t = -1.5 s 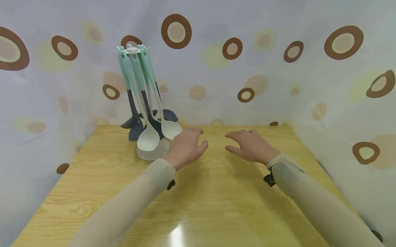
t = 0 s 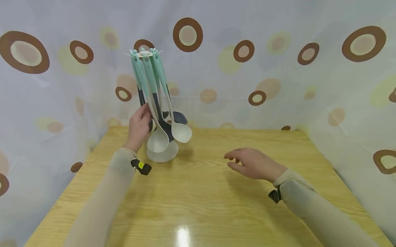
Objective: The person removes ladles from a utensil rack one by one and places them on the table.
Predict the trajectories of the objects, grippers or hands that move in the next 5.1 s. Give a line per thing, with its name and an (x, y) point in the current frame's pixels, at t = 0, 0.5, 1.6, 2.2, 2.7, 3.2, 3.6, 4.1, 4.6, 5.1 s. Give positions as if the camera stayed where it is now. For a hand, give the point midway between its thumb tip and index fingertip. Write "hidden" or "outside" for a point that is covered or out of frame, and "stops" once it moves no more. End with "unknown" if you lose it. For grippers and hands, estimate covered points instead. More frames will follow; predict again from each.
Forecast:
white utensil rack with hanging utensils: (155, 111) (155, 111) (155, 112) (156, 119) stops
white ladle with mint handle: (168, 99) (168, 99) (168, 103) (170, 108) (170, 110) (171, 109) (171, 110) (171, 112) (173, 111) (185, 114)
white ladle with mint handle: (149, 104) (149, 104) (148, 106) (150, 113) stops
dark ladle with mint handle: (156, 102) (156, 102) (156, 104) (158, 110) stops
left hand: (157, 107) (163, 109) (163, 113) (164, 119) stops
right hand: (230, 161) (231, 161) (236, 163) (231, 163) (224, 155) (200, 131) (184, 125) (177, 127) (182, 127) (193, 131)

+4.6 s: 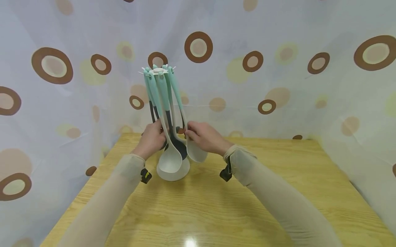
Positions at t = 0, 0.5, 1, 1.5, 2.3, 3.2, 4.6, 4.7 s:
white ladle with mint handle: (183, 118) (195, 121) (222, 129) (245, 135) (270, 146) (291, 169) (303, 176) (303, 176)
right hand: (191, 133) (202, 138) (227, 145) (247, 149) (272, 158) (295, 177) (308, 184) (307, 183)

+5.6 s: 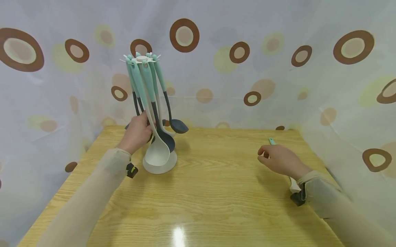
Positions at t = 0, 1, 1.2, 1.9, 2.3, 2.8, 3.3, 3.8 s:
white ladle with mint handle: (148, 113) (166, 112) (165, 112) (165, 112) (165, 112) (164, 112) (164, 115) (169, 118)
dark ladle with mint handle: (155, 111) (162, 109) stops
right hand: (260, 156) (240, 158) (233, 157) (186, 134) (176, 133) (174, 135) (173, 137) (178, 142)

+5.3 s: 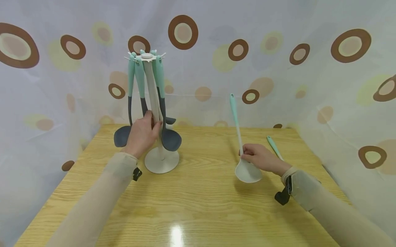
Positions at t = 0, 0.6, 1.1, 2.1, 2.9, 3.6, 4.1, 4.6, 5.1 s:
white ladle with mint handle: (239, 138) (255, 151) (264, 156) (268, 161) stops
right hand: (243, 155) (260, 164) (268, 168) (275, 172) (274, 173) (272, 169) (253, 155) (223, 146) (198, 134)

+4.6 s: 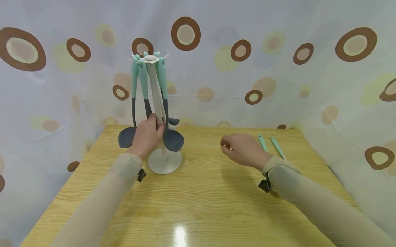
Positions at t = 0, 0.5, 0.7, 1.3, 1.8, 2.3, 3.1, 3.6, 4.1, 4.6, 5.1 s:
dark ladle with mint handle: (166, 107) (166, 107) (166, 107) (166, 108) (166, 108) (166, 109) (168, 111) (171, 111) (175, 111) (187, 114) (206, 122)
right hand: (225, 147) (200, 135) (192, 131) (177, 125) (173, 127) (173, 129) (173, 130) (177, 132) (182, 133) (189, 137) (208, 145)

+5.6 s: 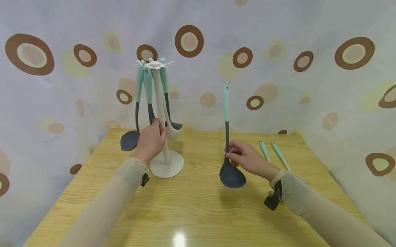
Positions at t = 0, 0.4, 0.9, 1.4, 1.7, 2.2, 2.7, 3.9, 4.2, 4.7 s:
dark ladle with mint handle: (227, 134) (234, 142) (241, 150) (247, 161) (251, 164) stops
right hand: (230, 153) (238, 156) (246, 161) (251, 171) (255, 174) (254, 175) (256, 176) (253, 165) (247, 165) (242, 165)

